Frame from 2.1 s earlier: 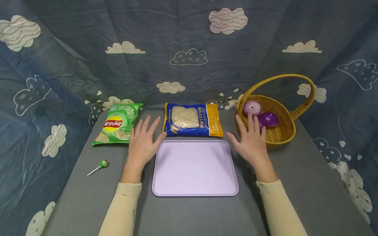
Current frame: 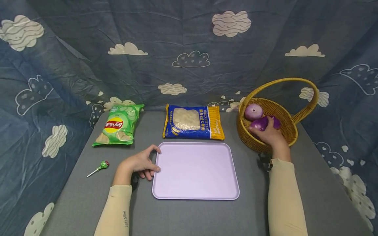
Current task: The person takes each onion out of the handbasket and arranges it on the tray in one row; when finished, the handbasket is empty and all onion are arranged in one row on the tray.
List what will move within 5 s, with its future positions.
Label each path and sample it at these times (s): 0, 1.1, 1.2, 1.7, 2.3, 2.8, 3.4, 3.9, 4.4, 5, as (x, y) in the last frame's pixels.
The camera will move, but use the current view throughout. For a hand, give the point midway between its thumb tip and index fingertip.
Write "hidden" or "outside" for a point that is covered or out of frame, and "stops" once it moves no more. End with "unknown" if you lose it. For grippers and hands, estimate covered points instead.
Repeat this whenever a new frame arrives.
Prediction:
purple onion with pale patch: (258, 127) (257, 126) (257, 126) (257, 126) (256, 127) (258, 123) (256, 121) (224, 127) (192, 136) (171, 146)

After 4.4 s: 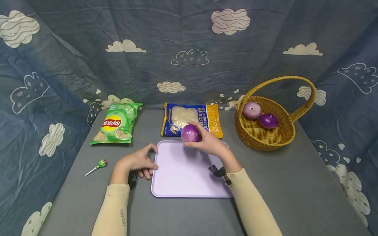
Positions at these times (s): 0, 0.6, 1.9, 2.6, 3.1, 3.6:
purple onion with pale patch: (191, 134) (169, 144) (167, 146) stops
right hand: (192, 133) (172, 142) (174, 141) (219, 124) (266, 104) (281, 98)

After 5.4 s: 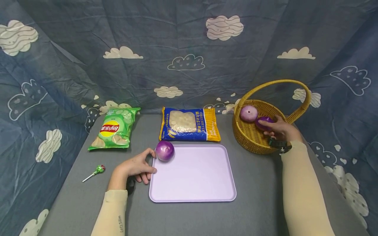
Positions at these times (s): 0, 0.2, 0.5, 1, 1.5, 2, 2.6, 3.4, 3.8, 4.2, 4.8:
dark purple onion: (265, 123) (265, 123) (265, 123) (265, 123) (265, 123) (265, 123) (265, 123) (267, 119) (273, 112) (272, 111) (231, 122)
right hand: (271, 118) (270, 119) (270, 120) (270, 121) (270, 121) (270, 122) (271, 122) (272, 118) (277, 111) (277, 109) (237, 123)

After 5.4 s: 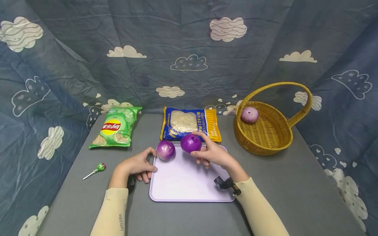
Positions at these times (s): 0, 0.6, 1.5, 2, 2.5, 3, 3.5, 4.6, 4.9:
dark purple onion: (191, 144) (186, 151) stops
right hand: (198, 143) (192, 149) (191, 149) (192, 149) (193, 148) (210, 134) (246, 116) (265, 101) (262, 106)

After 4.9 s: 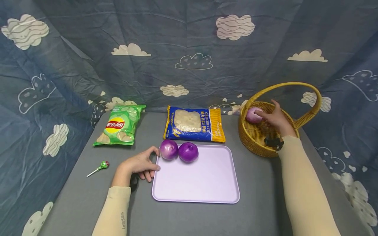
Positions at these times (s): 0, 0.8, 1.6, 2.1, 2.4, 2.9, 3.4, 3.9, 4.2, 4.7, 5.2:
pale lilac onion: (255, 115) (255, 115) (255, 115) (255, 115) (255, 115) (255, 115) (255, 116) (255, 115) (258, 113) (269, 109) (272, 120)
right hand: (268, 107) (265, 113) (262, 114) (262, 114) (261, 114) (261, 115) (261, 115) (261, 114) (263, 113) (275, 108) (278, 120)

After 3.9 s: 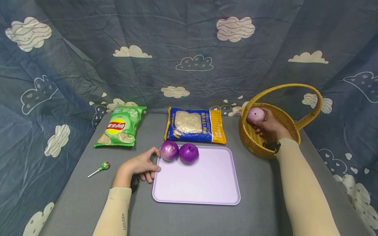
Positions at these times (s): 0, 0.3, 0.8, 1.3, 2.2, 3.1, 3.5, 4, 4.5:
pale lilac onion: (256, 116) (258, 114) (269, 110) (272, 121) (227, 142) (213, 153) (212, 153) (212, 153) hidden
right hand: (262, 116) (264, 114) (276, 109) (279, 121) (234, 143) (219, 152) stops

